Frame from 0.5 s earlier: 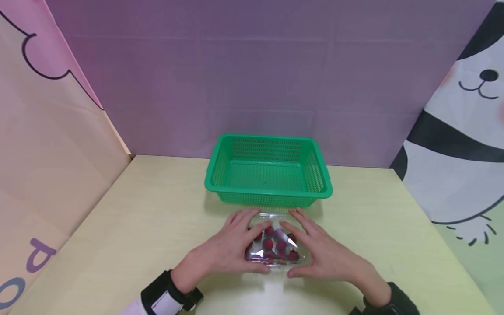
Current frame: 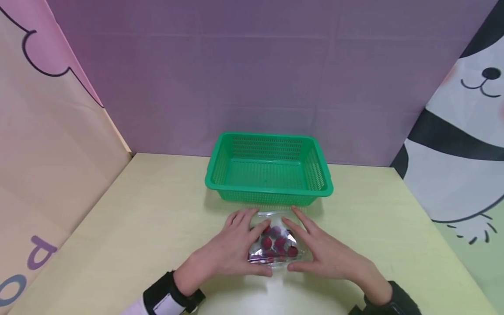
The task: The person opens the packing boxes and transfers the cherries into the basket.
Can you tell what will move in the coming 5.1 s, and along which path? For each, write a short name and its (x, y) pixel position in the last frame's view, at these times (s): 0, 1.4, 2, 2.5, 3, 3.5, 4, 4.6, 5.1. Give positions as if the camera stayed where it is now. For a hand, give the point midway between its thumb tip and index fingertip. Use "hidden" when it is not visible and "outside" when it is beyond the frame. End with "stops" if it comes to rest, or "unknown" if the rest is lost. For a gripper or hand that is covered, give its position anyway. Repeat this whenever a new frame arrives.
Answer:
clear plastic clamshell box: (272, 239) (273, 242) (271, 243) (271, 243) (270, 244) (270, 245) (270, 248) (269, 252) (266, 254)
left hand: (271, 245) (278, 242) (276, 241) (277, 241) (277, 240) (277, 242) (276, 241) (269, 231) (264, 221)
right hand: (287, 242) (294, 232) (295, 231) (295, 231) (297, 227) stops

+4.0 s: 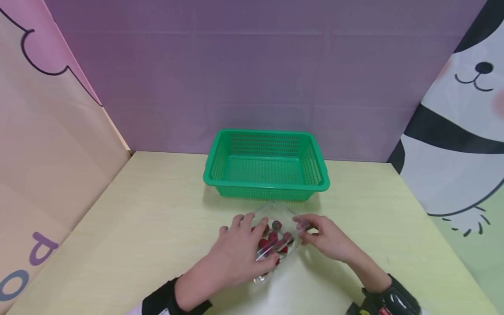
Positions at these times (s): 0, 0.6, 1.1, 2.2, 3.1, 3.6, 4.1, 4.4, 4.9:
clear plastic clamshell box: (268, 242) (267, 246) (264, 248) (264, 248) (260, 247) (258, 247) stops
left hand: (273, 236) (266, 225) (260, 215) (226, 212) (207, 222) (206, 234) (206, 248) (208, 250) (215, 239)
right hand: (297, 226) (296, 226) (296, 225) (299, 219) (299, 216) (298, 214) (295, 212) (294, 211) (294, 206)

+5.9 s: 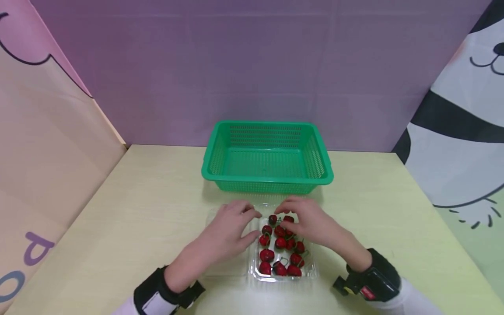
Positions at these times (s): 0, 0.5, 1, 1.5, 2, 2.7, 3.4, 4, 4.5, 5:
pair of red cherries: (284, 226) (284, 226) (283, 227) (283, 224) (284, 216) (293, 188) (302, 169) (309, 174) (298, 175) (287, 177)
pair of red cherries: (265, 249) (265, 249) (266, 250) (267, 251) (266, 251) (271, 249) (275, 246) stops
left hand: (261, 226) (275, 235) (273, 239) stops
right hand: (279, 219) (279, 222) (280, 222) (280, 217) (283, 204) (299, 176) (313, 165) (315, 167) stops

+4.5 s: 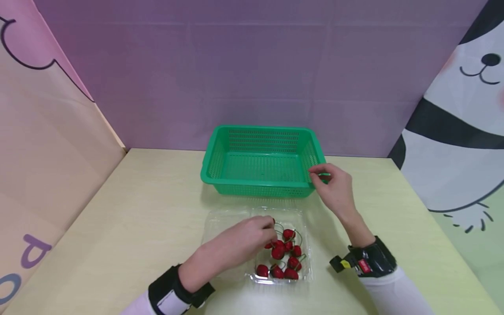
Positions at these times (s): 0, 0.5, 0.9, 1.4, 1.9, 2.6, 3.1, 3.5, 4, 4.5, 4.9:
pair of red cherries: (295, 178) (285, 179) stops
pair of red cherries: (273, 249) (273, 248) (273, 247) (273, 243) (270, 233) (265, 213) (258, 195) (255, 182) (245, 174) (237, 174) (234, 175)
left hand: (273, 244) (273, 244) (272, 241) (271, 237) (271, 226) (264, 207) (255, 190) (247, 180) (238, 174) (233, 174) (231, 174)
right hand: (312, 172) (313, 172) (309, 175) (301, 189) (293, 220) (292, 230) (291, 234) (294, 239) (295, 242) (293, 244) (290, 241)

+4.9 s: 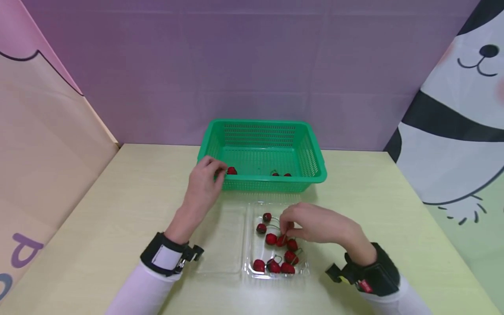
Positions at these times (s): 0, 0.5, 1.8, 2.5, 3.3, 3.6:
pair of red cherries: (287, 241) (287, 240) (279, 233) (281, 241) (278, 237) (276, 232)
right hand: (286, 236) (285, 234) (282, 226) (281, 228) (282, 226) (282, 223)

